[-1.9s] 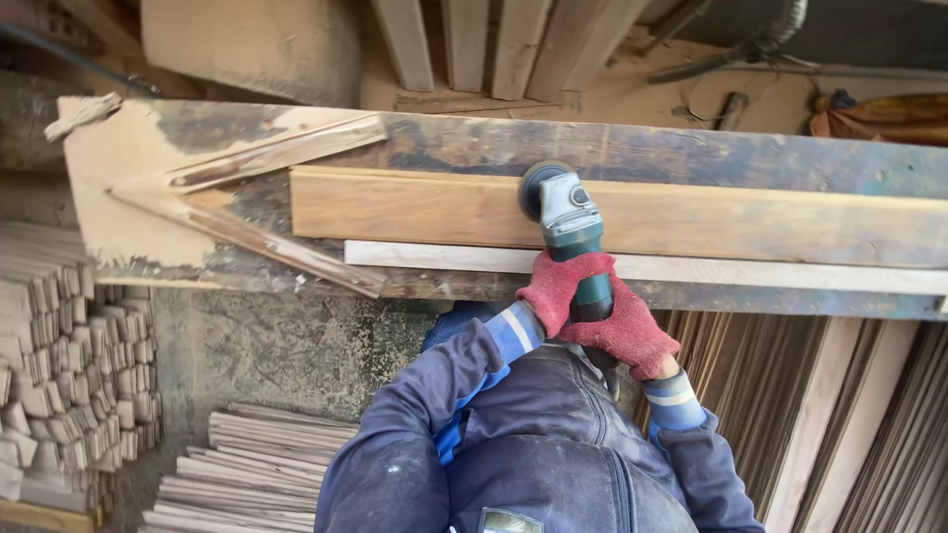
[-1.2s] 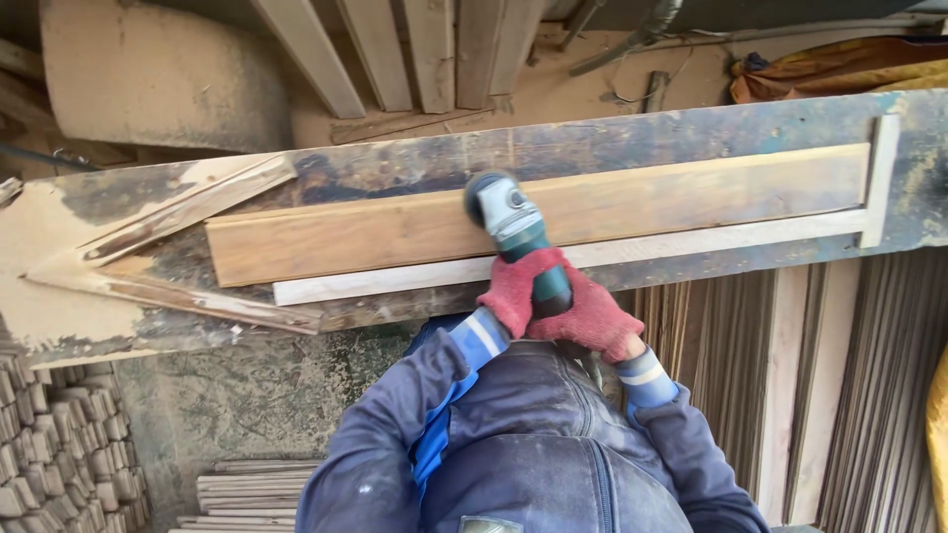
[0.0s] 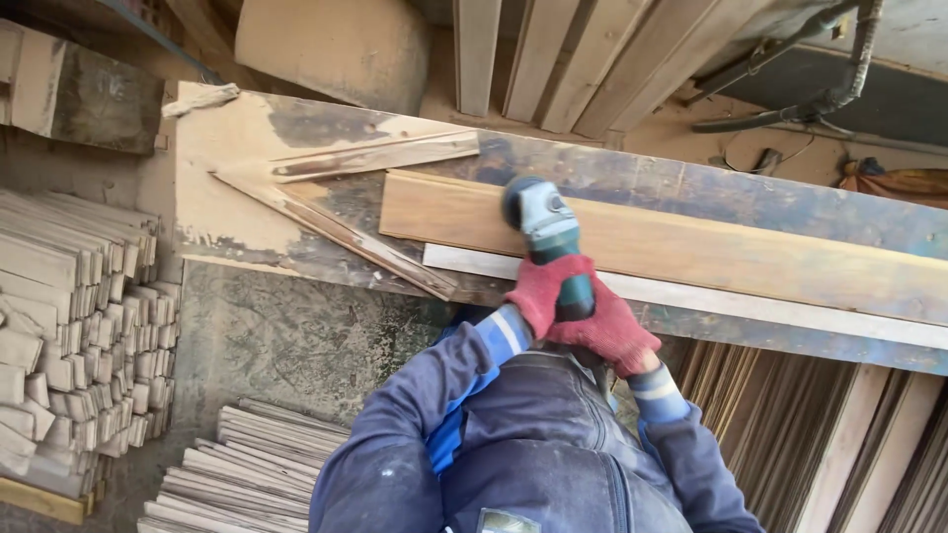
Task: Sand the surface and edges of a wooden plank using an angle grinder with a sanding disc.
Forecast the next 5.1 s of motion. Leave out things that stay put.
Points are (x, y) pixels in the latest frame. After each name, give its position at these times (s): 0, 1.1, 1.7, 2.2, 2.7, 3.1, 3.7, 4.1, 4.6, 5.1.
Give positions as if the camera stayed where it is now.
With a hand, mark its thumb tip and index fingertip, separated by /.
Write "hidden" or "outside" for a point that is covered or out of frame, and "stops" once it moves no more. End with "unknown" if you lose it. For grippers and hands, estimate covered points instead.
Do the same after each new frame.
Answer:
teal and silver angle grinder: (551, 241) (450, 226) (628, 264) (548, 257) (746, 289) (664, 272) (503, 234) (681, 267) (769, 300) (564, 234)
left hand: (593, 265)/(570, 252) (491, 234)/(484, 230) (647, 296)/(631, 274) (594, 276)/(571, 266) (779, 318)/(751, 293) (704, 304)/(674, 283) (533, 239)/(526, 232) (721, 293)/(697, 278) (799, 328)/(769, 305) (605, 243)/(582, 236)
right hand: (536, 334)/(563, 288) (450, 318)/(481, 239) (567, 337)/(603, 317) (530, 348)/(569, 280) (686, 360)/(720, 337) (636, 358)/(662, 314) (520, 319)/(533, 238) (662, 347)/(684, 300) (720, 371)/(746, 343) (561, 325)/(579, 267)

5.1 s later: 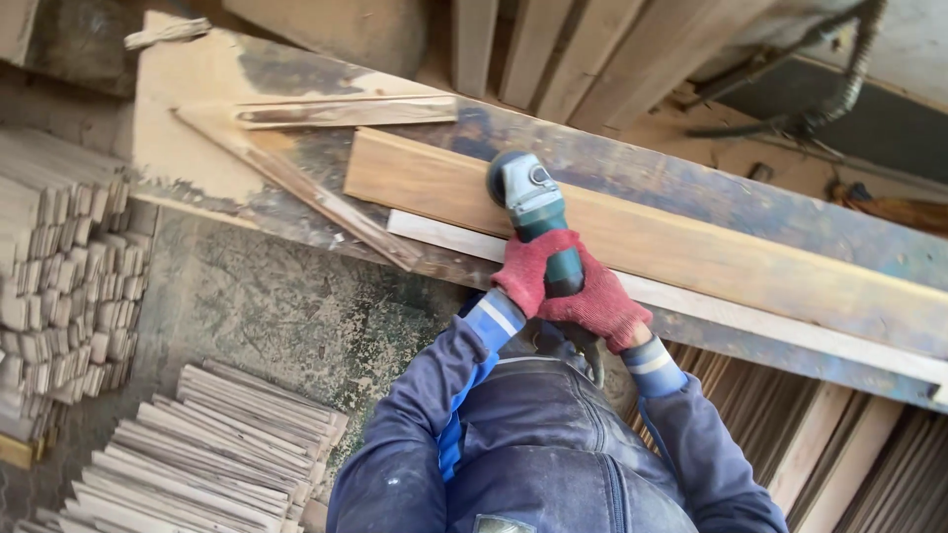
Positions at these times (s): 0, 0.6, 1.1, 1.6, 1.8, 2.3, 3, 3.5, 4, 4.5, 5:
teal and silver angle grinder: (539, 219) (454, 198) (713, 292) (708, 287) (639, 286) (846, 352) (886, 354) (883, 362) (946, 365) outside outside
left hand: (579, 232)/(559, 224) (480, 205)/(479, 205) (749, 323)/(724, 303) (754, 321)/(723, 300) (686, 297)/(649, 289) (885, 384)/(860, 361) (921, 390)/(880, 365) (923, 403)/(881, 375) outside/(947, 375) outside outside/(942, 383)
right hand: (525, 312)/(552, 255) (461, 288)/(486, 206) (672, 366)/(697, 334) (676, 374)/(704, 322) (635, 381)/(660, 300) (798, 418)/(810, 381) (853, 425)/(869, 391) (851, 433)/(860, 401) (886, 420)/(901, 404) stops

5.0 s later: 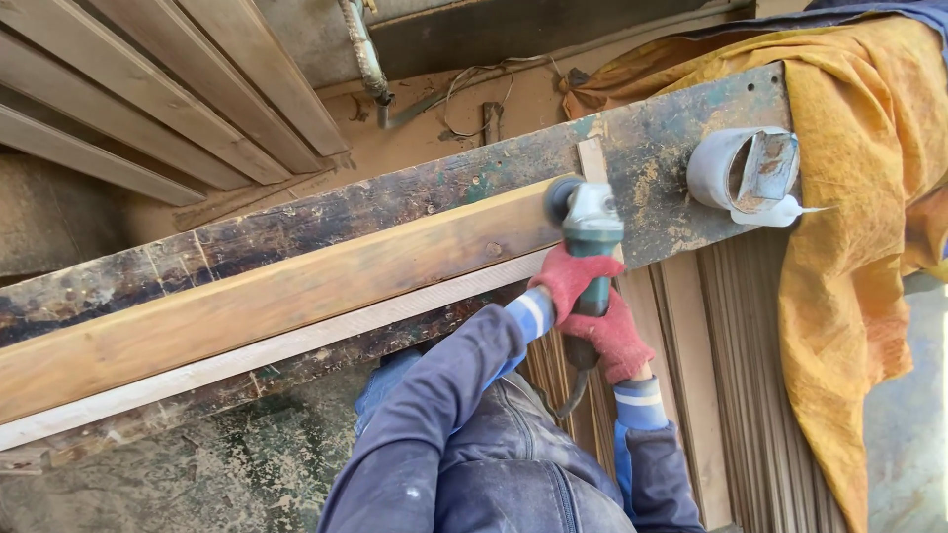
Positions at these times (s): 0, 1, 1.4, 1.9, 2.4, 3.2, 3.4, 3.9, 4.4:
teal and silver angle grinder: (590, 244) (531, 272) (594, 263) (589, 263) (567, 271) (568, 251) (537, 265) (542, 257) (570, 238)
left hand: (616, 258)/(601, 254) (575, 297)/(553, 280) (618, 287)/(601, 268) (614, 287)/(595, 269) (594, 293)/(579, 277) (595, 277)/(576, 255) (581, 288)/(558, 276) (588, 275)/(562, 267) (596, 266)/(577, 244)
right hand: (551, 323)/(576, 295) (514, 358)/(540, 316) (556, 343)/(582, 312) (548, 344)/(576, 315) (533, 356)/(560, 320) (531, 330)/(558, 303) (529, 355)/(550, 311) (529, 346)/(549, 307) (527, 323)/(553, 296)

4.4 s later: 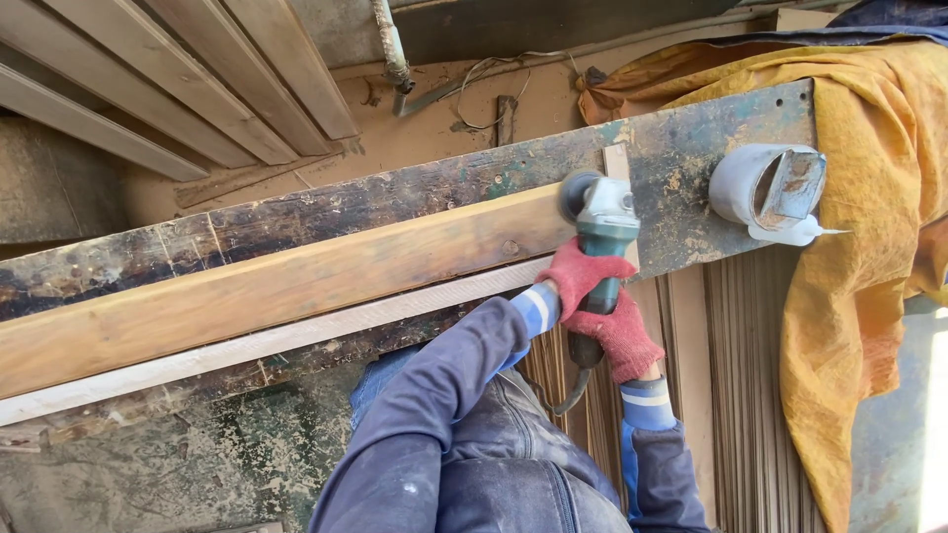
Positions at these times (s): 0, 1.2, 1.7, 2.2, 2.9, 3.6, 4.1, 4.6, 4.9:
teal and silver angle grinder: (604, 240) (570, 260) (473, 281) (513, 279) (538, 277) (427, 279) (575, 262) (469, 281) (386, 305)
left hand: (631, 270)/(611, 246) (602, 281)/(586, 265) (518, 298)/(505, 283) (557, 305)/(541, 285) (579, 308)/(559, 284) (470, 290)/(459, 279) (598, 289)/(585, 271) (503, 308)/(490, 286) (422, 315)/(413, 301)
right hand: (557, 322)/(582, 297) (540, 349)/(565, 314) (476, 378)/(493, 327) (497, 372)/(520, 327) (515, 372)/(539, 332) (441, 372)/(457, 317) (529, 351)/(558, 320) (460, 375)/(481, 328) (400, 400)/(413, 344)

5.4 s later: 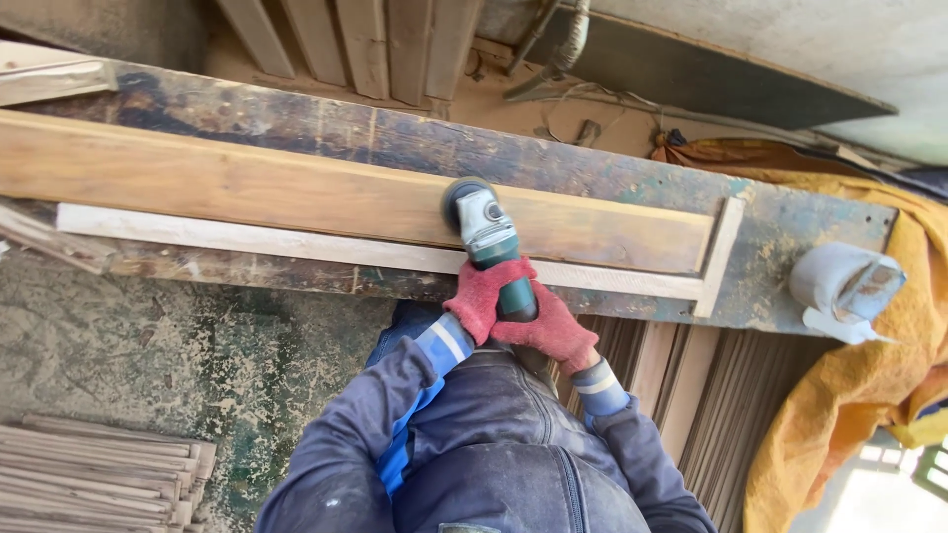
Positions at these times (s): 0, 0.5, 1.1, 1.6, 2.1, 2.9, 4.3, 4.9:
teal and silver angle grinder: (492, 247) (653, 269) (646, 272) (615, 272) (701, 283) (715, 277) (636, 262) (643, 269)
left hand: (536, 263)/(517, 255) (673, 292)/(657, 277) (668, 297)/(652, 279) (662, 300)/(630, 283) (724, 305)/(703, 288) (749, 308)/(721, 284) (676, 296)/(646, 278) (685, 300)/(653, 280)
right hand: (485, 329)/(504, 290) (604, 331)/(623, 314) (599, 339)/(618, 321) (583, 347)/(601, 319) (648, 339)/(662, 325) (667, 329)/(680, 321) (599, 332)/(617, 310) (607, 337)/(624, 316)

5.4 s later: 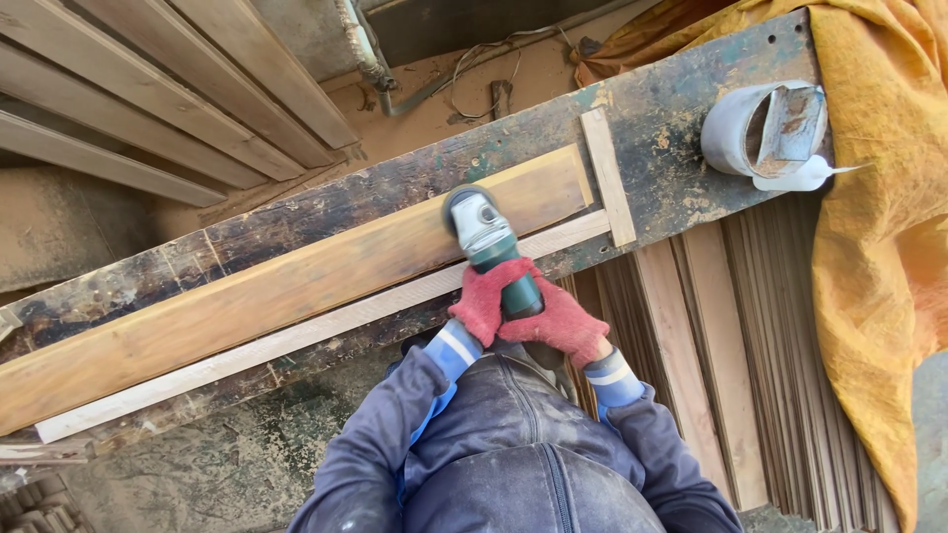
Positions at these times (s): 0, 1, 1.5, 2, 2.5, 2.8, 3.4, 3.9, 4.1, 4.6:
teal and silver angle grinder: (492, 250) (595, 239) (520, 270) (435, 296) (423, 301) (465, 285) (327, 294) (449, 247) (407, 261) (309, 306)
left hand: (540, 257)/(521, 253) (625, 261)/(599, 243) (546, 289)/(526, 270) (461, 316)/(448, 298) (458, 321)/(445, 299) (487, 306)/(476, 283) (369, 285)/(366, 284) (474, 259)/(464, 244) (439, 270)/(427, 259) (345, 297)/(348, 294)
right hand: (492, 337)/(507, 290) (559, 316)/(579, 295) (492, 348)/(515, 324) (422, 379)/(446, 345) (413, 390)/(436, 352) (442, 369)/(465, 339) (345, 376)/(361, 326) (438, 331)/(461, 300) (407, 347)/(426, 310) (334, 383)/(346, 334)

